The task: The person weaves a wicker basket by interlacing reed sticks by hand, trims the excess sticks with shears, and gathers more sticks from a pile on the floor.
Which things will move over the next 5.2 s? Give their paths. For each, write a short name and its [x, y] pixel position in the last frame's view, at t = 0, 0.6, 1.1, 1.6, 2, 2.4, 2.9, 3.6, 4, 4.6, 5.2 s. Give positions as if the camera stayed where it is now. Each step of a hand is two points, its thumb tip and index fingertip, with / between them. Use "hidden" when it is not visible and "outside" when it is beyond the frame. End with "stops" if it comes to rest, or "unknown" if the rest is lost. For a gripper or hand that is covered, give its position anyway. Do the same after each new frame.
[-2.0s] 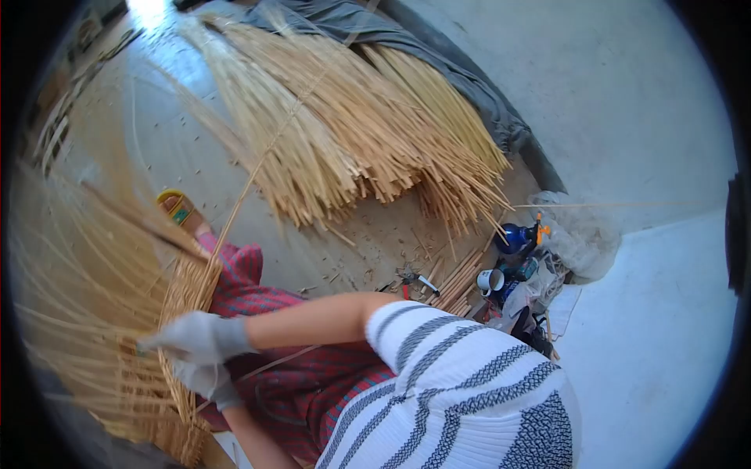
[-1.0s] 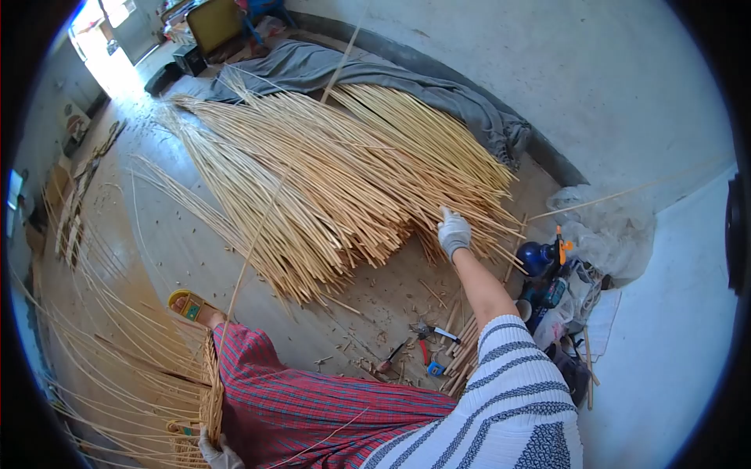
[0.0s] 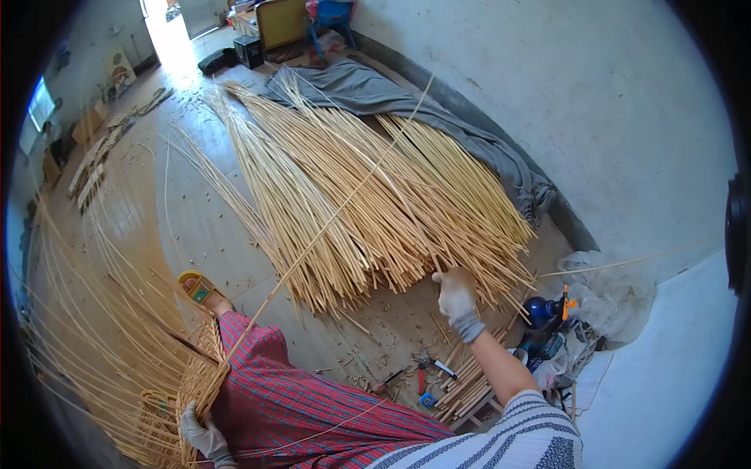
partly woven wicker basket: [199, 375] [194, 388] [192, 387] [191, 394] [204, 382] [202, 384] [184, 399] [173, 424] [173, 423] [174, 412] [179, 407]
long single reed stick: [411, 211] [410, 205] [384, 228] [403, 189] [436, 224] [373, 237] [288, 402] [242, 433] [227, 393] [132, 365] [204, 303]
left hand: [204, 416]/[189, 403] [205, 417]/[190, 405] [206, 419]/[191, 405] [206, 418]/[193, 405] [203, 413]/[189, 401] [202, 415]/[187, 401] [203, 421]/[193, 419] [214, 444]/[207, 441] [214, 441]/[203, 435] [201, 419]/[177, 402] [202, 416]/[182, 389]
right hand: [446, 277]/[434, 279] [449, 285]/[432, 286] [427, 327]/[420, 327] [430, 260]/[434, 258] [472, 270]/[467, 270] [389, 304]/[381, 299] [265, 466]/[257, 462] [214, 436]/[212, 433] [200, 424]/[200, 417] [139, 371]/[112, 363] [202, 349]/[203, 348]

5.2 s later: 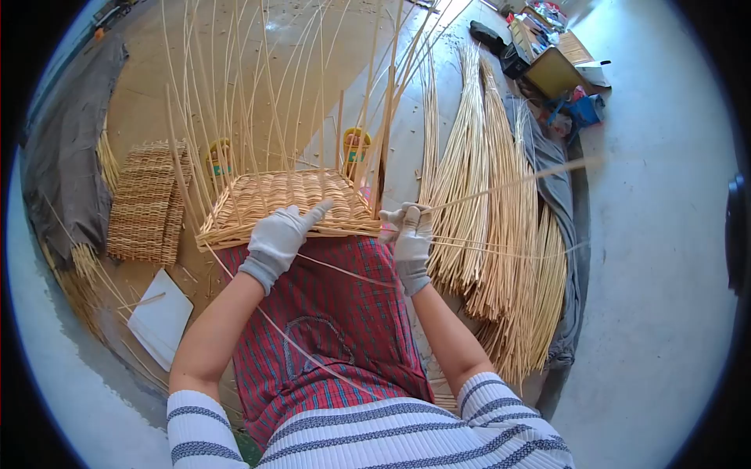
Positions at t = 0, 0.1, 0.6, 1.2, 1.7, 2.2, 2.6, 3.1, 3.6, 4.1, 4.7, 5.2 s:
partly woven wicker basket: [291, 204] [287, 204] [284, 206] [275, 204] [277, 202] [283, 203] [291, 198] [300, 200] [312, 194] [318, 191] [272, 180] [238, 235]
long single reed stick: [469, 197] [472, 182] [450, 256] hidden hidden hidden hidden hidden hidden hidden hidden hidden
left hand: [297, 234]/[324, 200] [299, 239]/[319, 196] [318, 235]/[322, 218] [321, 215]/[321, 212] [343, 228]/[350, 201] [332, 237]/[340, 219] [342, 246]/[336, 205] [345, 247]/[345, 227] [360, 220]/[360, 226] [363, 239]/[361, 223] [329, 217]/[324, 204] [203, 337]/[191, 328]
right hand: [412, 208]/[405, 207] [387, 225]/[386, 219] [391, 239]/[376, 250] [300, 177]/[290, 132] [335, 144]/[341, 153] [332, 175]/[333, 177] [363, 159]/[375, 118] [362, 251]/[366, 224] [374, 242]/[371, 234] [385, 226]/[386, 211] [343, 210]/[344, 156] [284, 276]/[269, 261]

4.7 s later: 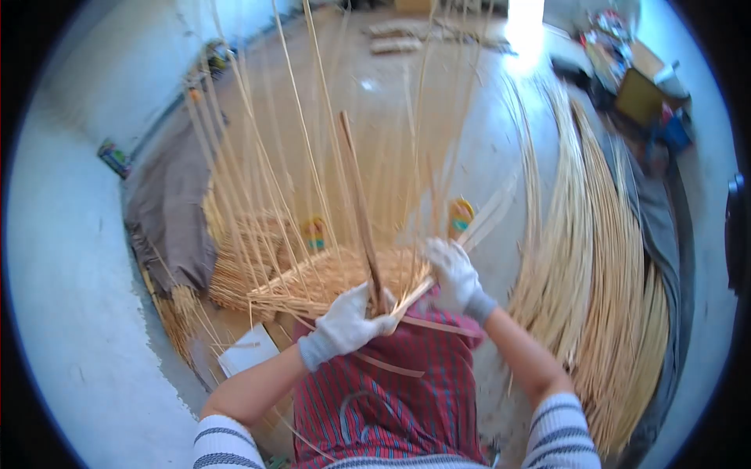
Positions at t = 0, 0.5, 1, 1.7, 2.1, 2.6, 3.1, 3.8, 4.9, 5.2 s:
partly woven wicker basket: [346, 279] [313, 325] [313, 308] [327, 297] [353, 289] [341, 290] [328, 301] [345, 294] [338, 299] [344, 295]
left hand: [393, 322]/[390, 309] [270, 398]/[261, 389] [284, 345]/[279, 337] [281, 349]/[279, 337] [295, 345]/[288, 341] [289, 340]/[281, 333] [280, 332]/[285, 328] [284, 333]/[286, 331] [294, 329]/[285, 327] [294, 326]/[283, 334]
right hand: [421, 304]/[422, 252] [356, 362]/[342, 348] [317, 346]/[308, 312] [289, 349]/[294, 337] [225, 305]/[227, 271] [181, 214]/[187, 214] [435, 300]/[425, 302] [264, 310]/[248, 282] [284, 334]/[294, 323] [312, 375]/[330, 368]

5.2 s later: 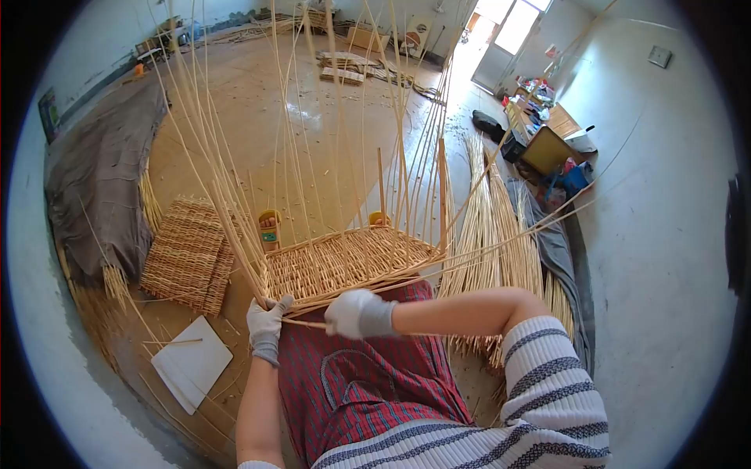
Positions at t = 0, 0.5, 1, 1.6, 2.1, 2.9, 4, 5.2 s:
partly woven wicker basket: [343, 264] [346, 263] [332, 266] [324, 270] [331, 272] [323, 270] [325, 273] [331, 272]
left hand: [289, 296]/[272, 306] [287, 297]/[270, 308] [292, 305]/[273, 307] [288, 297]/[272, 306] [284, 300]/[268, 304] [314, 303]/[318, 286] [309, 306]/[318, 285] [336, 301]/[332, 275]
right hand: [331, 332]/[343, 325] [337, 327]/[343, 323] [341, 273]/[354, 275] [310, 272]/[307, 243] [321, 315]/[304, 270] [372, 266]/[377, 254] [331, 278]/[335, 276] [369, 244]/[362, 227]

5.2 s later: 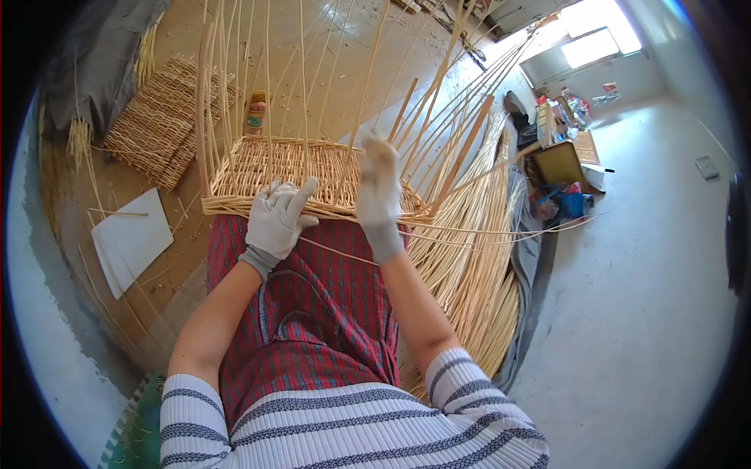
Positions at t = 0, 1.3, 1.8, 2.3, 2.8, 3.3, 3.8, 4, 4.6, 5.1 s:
partly woven wicker basket: [311, 178] [314, 180] [318, 180] [315, 179] [323, 182] [319, 180] [318, 183] [310, 181] [332, 187] [330, 183]
left hand: [304, 213]/[312, 182] [315, 215]/[325, 200] [321, 207]/[331, 193] [337, 216]/[350, 197] [337, 223]/[349, 208] [355, 211]/[354, 201] [359, 228]/[365, 211] [363, 229]/[374, 212] [364, 231]/[374, 217] [369, 228]/[382, 207]
right hand: [370, 163]/[371, 140] [329, 189]/[331, 176] [361, 137]/[374, 109] [392, 178]/[391, 164] [384, 214]/[363, 244] [390, 150]/[400, 119] [407, 225]/[408, 209] [384, 163]/[382, 165] [418, 248]/[396, 259] [513, 220]/[591, 209]

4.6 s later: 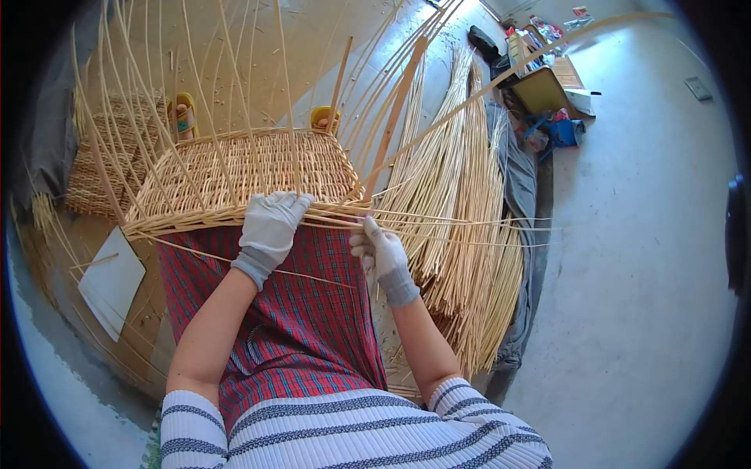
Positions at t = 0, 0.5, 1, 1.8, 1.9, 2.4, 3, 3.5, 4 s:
partly woven wicker basket: [249, 178] [243, 176] [247, 177] [237, 175] [244, 176] [274, 182] [280, 176] [324, 191] [339, 189]
left hand: [298, 217]/[306, 197] [301, 212]/[310, 184] [298, 216]/[316, 190] [335, 212]/[334, 195] [332, 215]/[336, 201] [339, 225]/[336, 204] [329, 208]/[334, 201] [325, 217]/[334, 196] [327, 211]/[337, 188]
right hand: [367, 221]/[347, 237] [460, 170]/[582, 134] [344, 117]/[382, 63] [330, 85]/[324, 57] [334, 90]/[341, 60] [381, 220]/[369, 225] [383, 170]/[385, 140] [389, 292]/[393, 281] [447, 329]/[450, 330]

